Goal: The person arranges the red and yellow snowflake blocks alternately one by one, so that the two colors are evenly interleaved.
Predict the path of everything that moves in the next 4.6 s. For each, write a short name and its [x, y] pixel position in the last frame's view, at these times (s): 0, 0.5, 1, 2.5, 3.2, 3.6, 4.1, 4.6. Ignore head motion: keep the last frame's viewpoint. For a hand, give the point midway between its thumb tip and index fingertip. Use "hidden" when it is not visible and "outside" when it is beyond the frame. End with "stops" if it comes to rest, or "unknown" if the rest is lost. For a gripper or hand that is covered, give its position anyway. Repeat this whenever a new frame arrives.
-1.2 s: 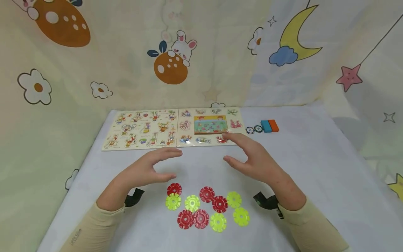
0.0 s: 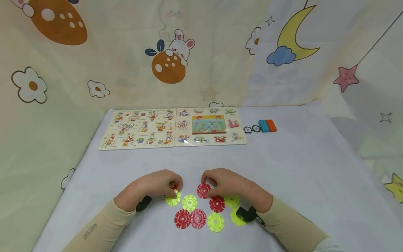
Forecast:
yellow snowflake block: [173, 198] [176, 194] [181, 192] [176, 178] [139, 158] stops
red snowflake block: [204, 190] [204, 190] [204, 190] [204, 190] [204, 190] [206, 189] [205, 180] [180, 154]
left hand: [178, 197] [179, 199] [183, 195] [175, 181] [138, 160] stops
right hand: [205, 192] [205, 190] [205, 191] [205, 191] [205, 192] [207, 191] [206, 182] [181, 153]

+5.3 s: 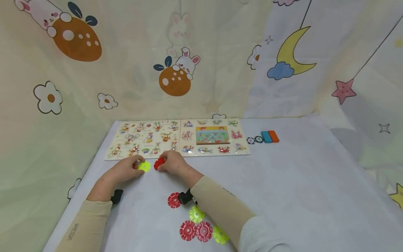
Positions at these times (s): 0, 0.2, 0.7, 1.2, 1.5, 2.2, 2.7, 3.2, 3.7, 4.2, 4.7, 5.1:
yellow snowflake block: [196, 213] [196, 213] [196, 213] [196, 213] [196, 213] [196, 213] [195, 212] [190, 196] [177, 162] [171, 165] stops
left hand: [145, 168] [144, 168] [145, 168] [156, 166] [158, 167] [158, 166] [157, 166] [158, 167] [157, 167] [158, 166] [159, 167] [169, 166]
right hand: [159, 164] [160, 164] [162, 166] [162, 166] [163, 168] [191, 205] [196, 215] [190, 193] [175, 162] [172, 165] stops

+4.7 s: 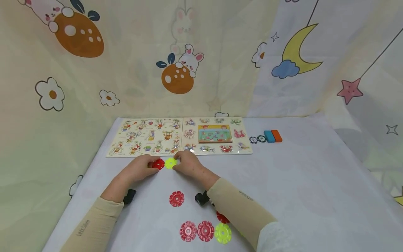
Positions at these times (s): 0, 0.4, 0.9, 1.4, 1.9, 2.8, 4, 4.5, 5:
red snowflake block: [177, 199] [177, 199] [177, 199] [176, 199] [178, 182] [184, 161] stops
left hand: [160, 165] [171, 165] [172, 165] [172, 165] [172, 165] [172, 165] [183, 164] stops
right hand: [174, 164] [174, 164] [172, 182] [178, 203] [177, 180] [188, 163] [205, 186] [235, 208] [236, 208]

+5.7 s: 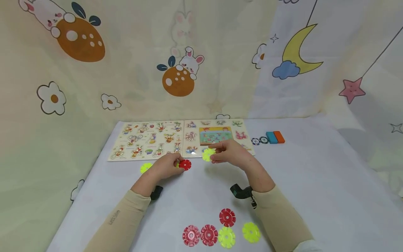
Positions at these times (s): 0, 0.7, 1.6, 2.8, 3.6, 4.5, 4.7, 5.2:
yellow snowflake block: [209, 155] [198, 164] [199, 163] [199, 163] [199, 164] [203, 162] hidden hidden
red snowflake block: [191, 235] [191, 235] [191, 235] [190, 236] [217, 163] [211, 163] stops
left hand: [185, 167] [185, 167] [198, 166] [198, 166] [198, 166] [207, 165] stops
right hand: [211, 155] [202, 165] [204, 168] [190, 235] [217, 161] [217, 165] [218, 166] [224, 169]

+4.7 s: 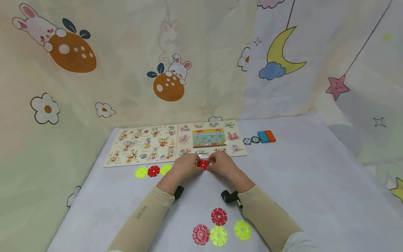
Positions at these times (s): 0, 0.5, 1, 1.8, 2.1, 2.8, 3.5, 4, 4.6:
yellow snowflake block: [242, 230] [242, 230] [242, 229] [222, 165] [218, 163] [215, 165] stops
red snowflake block: [201, 234] [201, 234] [201, 234] [201, 234] [201, 234] [201, 234] [201, 234] [198, 234] [227, 164]
left hand: [202, 168] [202, 167] [201, 167] [201, 167] [202, 167] [206, 165] [215, 164] stops
right hand: [209, 166] [213, 169] [239, 230] [223, 163] [219, 162] [219, 165] [213, 187] [200, 238] [225, 164]

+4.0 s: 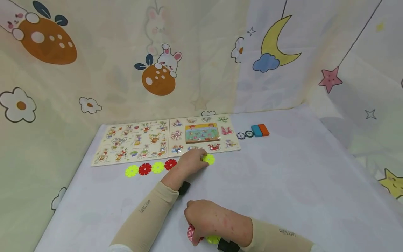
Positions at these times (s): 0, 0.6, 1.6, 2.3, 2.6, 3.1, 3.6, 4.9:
red snowflake block: [193, 233] [221, 160] [222, 158] [221, 158] [221, 159] [221, 159] [221, 159] hidden
yellow snowflake block: [213, 239] [213, 239] [213, 239] [214, 216] [214, 207] [215, 192] [235, 155] [232, 155]
left hand: [209, 161] [209, 160] [221, 164] [222, 160] [222, 160] [222, 161] [222, 160] [232, 158]
right hand: [195, 238] [220, 161] [227, 162] unknown

